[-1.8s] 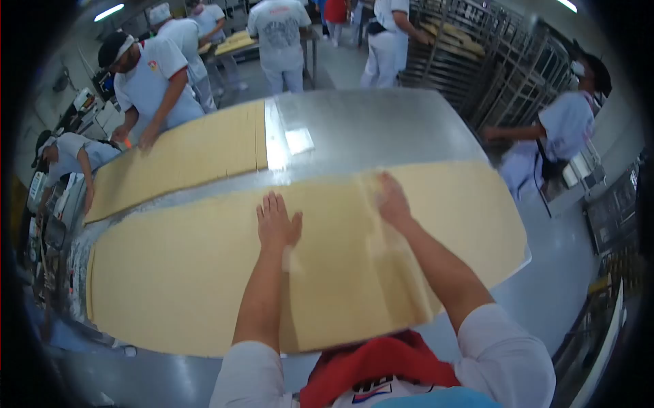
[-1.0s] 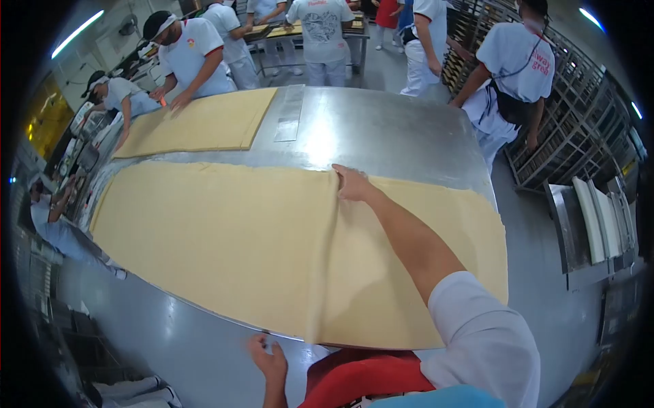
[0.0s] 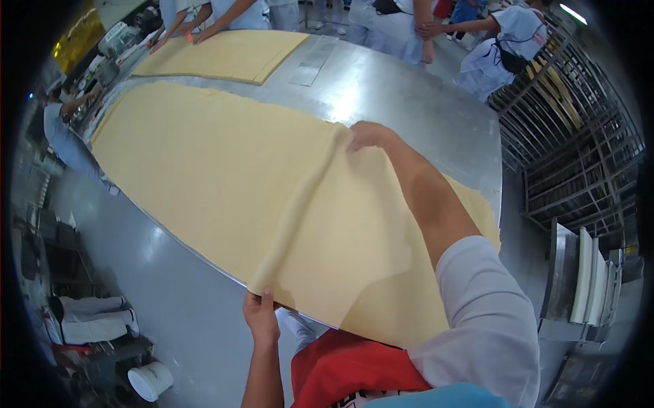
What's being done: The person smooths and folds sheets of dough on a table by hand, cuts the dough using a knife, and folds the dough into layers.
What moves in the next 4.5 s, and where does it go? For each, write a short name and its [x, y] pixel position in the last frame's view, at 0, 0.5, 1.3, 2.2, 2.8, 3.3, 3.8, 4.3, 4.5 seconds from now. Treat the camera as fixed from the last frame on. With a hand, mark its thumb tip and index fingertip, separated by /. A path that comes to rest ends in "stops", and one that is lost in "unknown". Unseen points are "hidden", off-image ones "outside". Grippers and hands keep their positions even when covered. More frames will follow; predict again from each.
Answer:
left hand: [268, 287]/[268, 281] [285, 293]/[291, 290] [287, 295]/[290, 291] [290, 296]/[288, 289] [289, 297]/[285, 287] [293, 298]/[291, 285] [330, 295]/[320, 286] stops
right hand: [347, 152]/[350, 138] [343, 151]/[345, 137] [335, 146]/[336, 134] [349, 153]/[352, 136] [364, 158]/[367, 142] [374, 164]/[376, 151] [362, 162]/[370, 152] [359, 158]/[372, 155] [365, 157]/[369, 152]

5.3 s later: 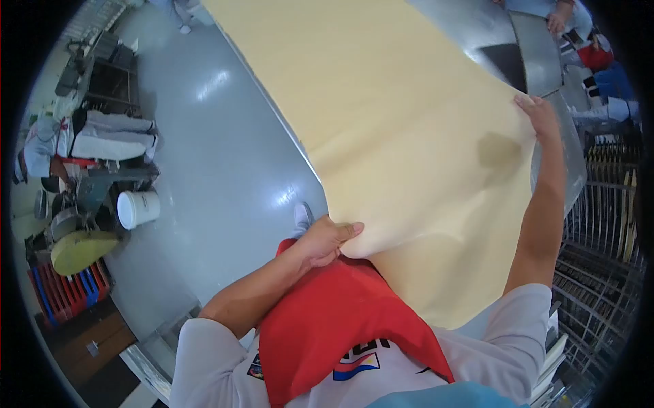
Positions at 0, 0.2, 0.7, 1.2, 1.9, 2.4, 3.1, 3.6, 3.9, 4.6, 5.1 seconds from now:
large yellow dough sheet: [383, 117] [379, 118] [370, 98] [379, 98] [387, 107] [377, 101] [376, 102] [373, 97] [371, 98] [371, 93] [368, 91]
left hand: [361, 220]/[365, 215] [342, 209]/[326, 190] [397, 156]/[381, 114] [449, 95]/[454, 61] [481, 95]/[474, 76] [467, 74]/[462, 60] [462, 67]/[455, 54] [463, 63]/[458, 47] [453, 53]/[446, 39] [452, 48]/[447, 40] [451, 46]/[444, 37]
right hand: [517, 97]/[518, 102] [507, 108]/[514, 111] [508, 108]/[517, 114] [511, 110]/[519, 122] [509, 119]/[517, 129] [484, 91]/[491, 101] [468, 104]/[493, 108] [464, 74]/[480, 71] [467, 70]/[473, 76] [437, 63]/[455, 56] [452, 84]/[475, 79]

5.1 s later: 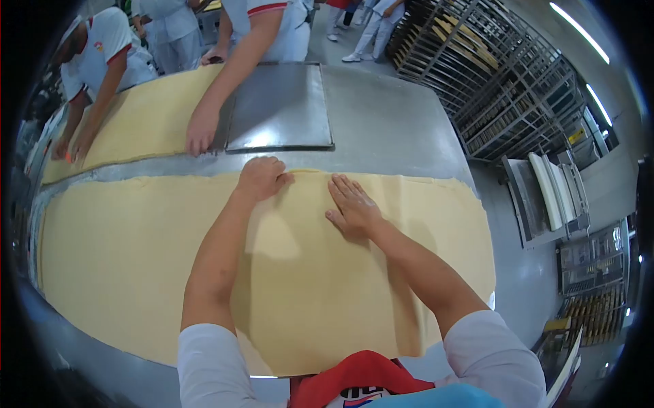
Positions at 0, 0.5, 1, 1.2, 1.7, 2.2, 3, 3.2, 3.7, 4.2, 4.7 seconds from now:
large yellow dough sheet: [271, 267] [279, 268] [256, 268] [256, 268] [239, 268] [232, 272] [282, 282] [282, 282] [282, 282] [256, 287] [250, 282]
left hand: [290, 177]/[275, 175] [288, 172]/[276, 169] [236, 212]/[218, 191] [243, 191]/[234, 170] [258, 184]/[262, 175] [245, 167]/[239, 162] [292, 302]/[285, 273] [339, 340]/[334, 314] [323, 356]/[311, 335] [340, 364]/[346, 357] [291, 332]/[305, 308]
right hand: [330, 211]/[334, 181] [308, 212]/[308, 181] [282, 212]/[281, 182] [269, 213]/[269, 183] [268, 198]/[271, 168] [255, 206]/[255, 188] [356, 322]/[348, 298] [358, 361]/[348, 339] [363, 369]/[359, 355] [366, 364]/[361, 355] [397, 355]/[379, 350]

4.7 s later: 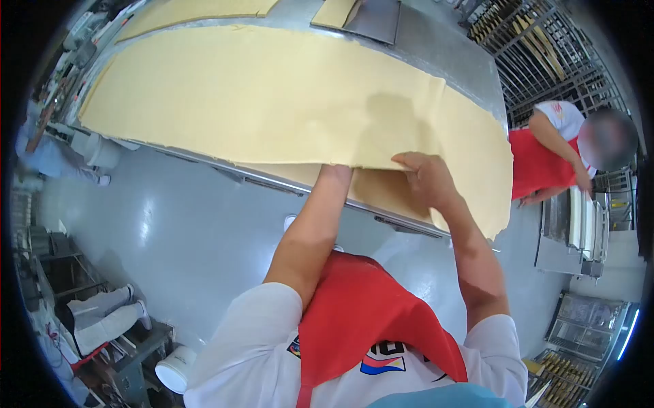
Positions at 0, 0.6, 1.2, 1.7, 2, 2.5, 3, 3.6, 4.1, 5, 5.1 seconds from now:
large yellow dough sheet: [301, 104] [313, 105] [305, 104] [306, 106] [300, 103] [304, 108] [302, 109] [298, 106] [285, 113] [320, 126] [320, 126]
left hand: [327, 113]/[347, 102] [324, 113]/[345, 102] [327, 111]/[350, 101] [325, 113]/[348, 103] [320, 113]/[344, 102] [275, 144]/[296, 124] [312, 151]/[306, 149] [329, 173]/[329, 176] [260, 157]/[266, 164] [224, 132]/[210, 128] [241, 125]/[223, 116]
right hand: [412, 170]/[397, 157] [403, 184]/[391, 175] [403, 185]/[389, 173] [400, 189]/[387, 176] [400, 188]/[386, 176] [388, 200]/[378, 190] [409, 208]/[400, 199] [427, 221]/[412, 215] [351, 134]/[346, 110] [252, 176]/[237, 157] [274, 192]/[253, 176]

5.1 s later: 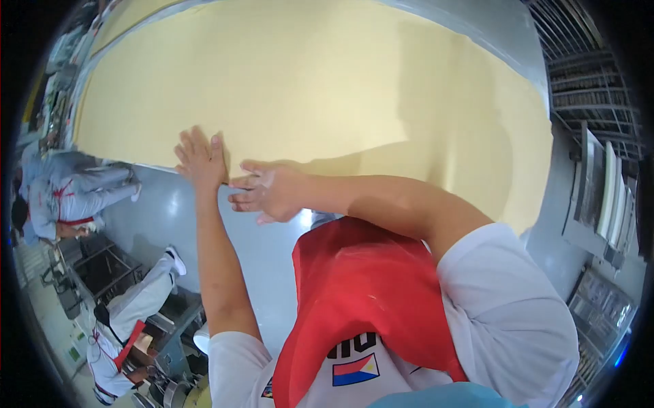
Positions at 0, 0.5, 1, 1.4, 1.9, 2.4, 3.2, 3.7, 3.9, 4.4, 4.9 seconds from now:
large yellow dough sheet: [312, 92] [312, 92] [312, 92] [336, 101] [311, 95] [347, 101] [374, 108] [364, 115] [380, 118] [409, 127] [419, 133]
left hand: [213, 137]/[193, 129] [229, 156]/[195, 164] [411, 247]/[411, 247] [438, 231]/[440, 233] [438, 212]/[435, 207] [444, 209]/[443, 200] [499, 209]/[487, 197] [460, 232]/[441, 229] [488, 160]/[471, 134] [479, 67]/[463, 43] [462, 100]/[450, 76]
right hand: [259, 218]/[235, 200] [407, 135]/[393, 108] [480, 93]/[489, 73] [467, 56]/[466, 41] [461, 49]/[456, 31] [478, 52]/[479, 48] [505, 44]/[502, 32] [520, 68]/[520, 67] [533, 88]/[530, 83] [546, 117]/[537, 106] [564, 161]/[550, 147]

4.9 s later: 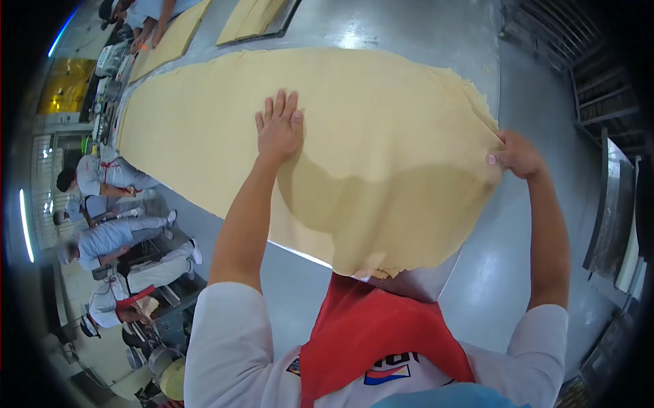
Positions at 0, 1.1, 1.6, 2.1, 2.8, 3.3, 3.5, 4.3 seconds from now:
large yellow dough sheet: [307, 151] [279, 150] [280, 146] [290, 139] [290, 139] [281, 137] [270, 136] [264, 131]
left hand: [299, 114]/[292, 95] [357, 252]/[360, 235] [328, 262]/[332, 256] [299, 244]/[301, 219] [318, 61]/[314, 41] [312, 59]/[312, 44] [306, 58]/[311, 46] [307, 70]/[324, 50]
right hand: [487, 158]/[476, 143] [470, 224]/[491, 204] [406, 276]/[393, 265] [367, 274]/[367, 250] [297, 177]/[290, 151] [320, 89]/[333, 64] [331, 73]/[342, 46] [334, 65]/[330, 59]

